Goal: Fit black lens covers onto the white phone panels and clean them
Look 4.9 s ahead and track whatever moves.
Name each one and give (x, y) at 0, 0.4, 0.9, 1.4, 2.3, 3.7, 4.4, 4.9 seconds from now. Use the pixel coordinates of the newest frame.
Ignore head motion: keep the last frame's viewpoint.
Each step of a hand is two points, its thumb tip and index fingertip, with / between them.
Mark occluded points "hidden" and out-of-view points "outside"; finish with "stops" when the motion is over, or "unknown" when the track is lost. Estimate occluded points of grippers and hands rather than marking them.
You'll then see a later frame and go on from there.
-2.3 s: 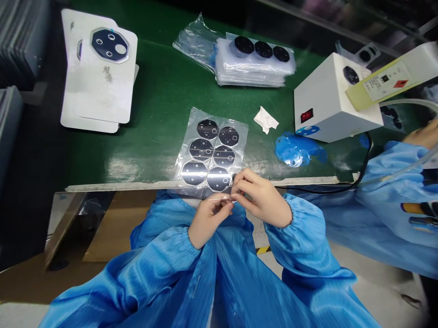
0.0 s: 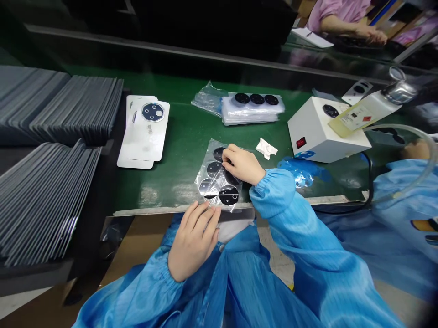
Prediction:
clear plastic sleeve of lens covers: (220, 177) (219, 176) (222, 179) (222, 172) (231, 174) (231, 173) stops
white phone back panel: (149, 130) (149, 130) (149, 130) (149, 130) (149, 130) (145, 118) (272, 236) (286, 239)
blue protective film: (153, 111) (153, 111) (153, 111) (153, 111) (153, 111) (147, 104) (261, 200) (278, 206)
left hand: (215, 225)/(222, 209) (213, 225)/(221, 209) (215, 226)/(224, 210) (214, 223)/(223, 208) (227, 223)/(235, 209) (157, 135)/(140, 117) (262, 214)/(255, 194) (275, 217)/(273, 197)
right hand: (225, 161)/(225, 163) (236, 149)/(234, 151) (221, 168)/(221, 159) (233, 128)/(236, 125) (236, 134)/(238, 121) (246, 149)/(241, 141) (279, 206)/(284, 194) (290, 218)/(289, 209)

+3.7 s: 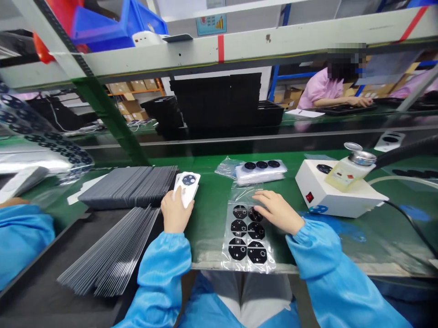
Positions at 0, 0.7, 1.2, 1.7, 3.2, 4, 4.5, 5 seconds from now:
white phone back panel: (186, 189) (278, 296) (293, 302) (322, 319) (322, 301) (260, 286) (259, 278) (266, 278)
blue protective film: (188, 179) (271, 256) (290, 265) (316, 285) (326, 272) (266, 257) (261, 247) (270, 255)
left hand: (191, 198)/(183, 188) (271, 272)/(266, 251) (286, 278)/(284, 255) (313, 301)/(315, 280) (317, 288)/(317, 272) (264, 276)/(264, 244) (259, 261)/(244, 221) (266, 276)/(262, 232)
right hand: (255, 207)/(250, 200) (286, 263)/(281, 247) (298, 278)/(289, 263) (331, 272)/(333, 277) (332, 262)/(333, 269) (276, 263)/(278, 270) (285, 280)/(285, 281) (278, 249)/(278, 249)

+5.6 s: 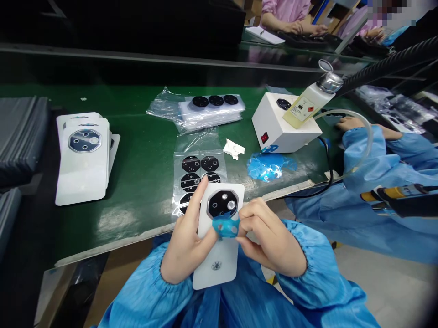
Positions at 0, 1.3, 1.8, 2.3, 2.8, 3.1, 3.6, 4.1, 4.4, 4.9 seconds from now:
white phone back panel: (219, 237) (324, 249) (353, 234) (294, 250) (216, 241) (209, 238) (206, 236) (204, 238) (203, 238) (191, 227)
left hand: (217, 220)/(201, 177) (335, 233)/(321, 190) (368, 226)/(366, 188) (299, 237)/(291, 192) (218, 232)/(183, 184) (215, 227)/(183, 181) (214, 229)/(181, 182) (211, 234)/(176, 182) (207, 228)/(175, 180) (193, 204)/(159, 174)

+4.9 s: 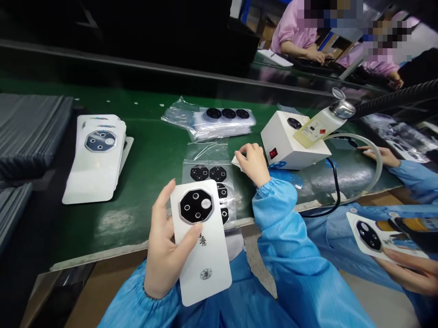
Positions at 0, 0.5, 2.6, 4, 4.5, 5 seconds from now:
white phone back panel: (201, 241) (199, 241) (203, 264) (203, 261) (200, 258) hidden
small white cleaning cloth: (237, 160) (237, 168) (217, 251) (205, 254) (196, 254) (233, 202)
left hand: (205, 216)/(172, 181) (200, 218)/(170, 181) (208, 251)/(174, 196) (210, 257)/(172, 200) (212, 256)/(172, 206) unknown
right hand: (238, 153)/(240, 154) (237, 161)/(238, 164) (233, 244)/(229, 255) (230, 245)/(230, 250) (231, 241)/(228, 248) (235, 191)/(236, 195)

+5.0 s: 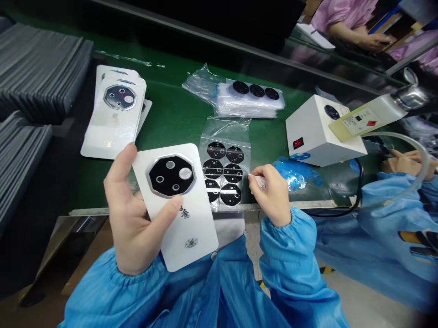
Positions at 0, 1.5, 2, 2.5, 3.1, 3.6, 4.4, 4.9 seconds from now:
white phone back panel: hidden (213, 226) (214, 228) (209, 222) (182, 203) (215, 232) stops
black octagonal lens cover: (231, 194) hidden hidden hidden (242, 190) (233, 202) (226, 204) (226, 204)

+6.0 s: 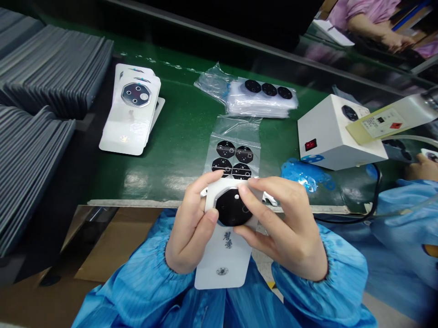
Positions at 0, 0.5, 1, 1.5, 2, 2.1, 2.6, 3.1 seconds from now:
white phone back panel: (227, 234) (230, 238) (232, 239) (238, 241) (239, 242) (238, 242) (236, 243) (237, 246)
black octagonal lens cover: (234, 207) (237, 206) (239, 205) (242, 206) (243, 210) stops
left hand: (216, 207)/(218, 171) (220, 206)/(221, 168) (222, 204)/(222, 165) (225, 205)/(220, 161) (231, 223)/(219, 165) stops
right hand: (236, 225)/(241, 191) (237, 226)/(243, 188) (242, 222)/(245, 185) (245, 221)/(249, 187) (247, 228)/(252, 190) (247, 229)/(250, 190) (247, 230)/(250, 192) (248, 230)/(250, 194)

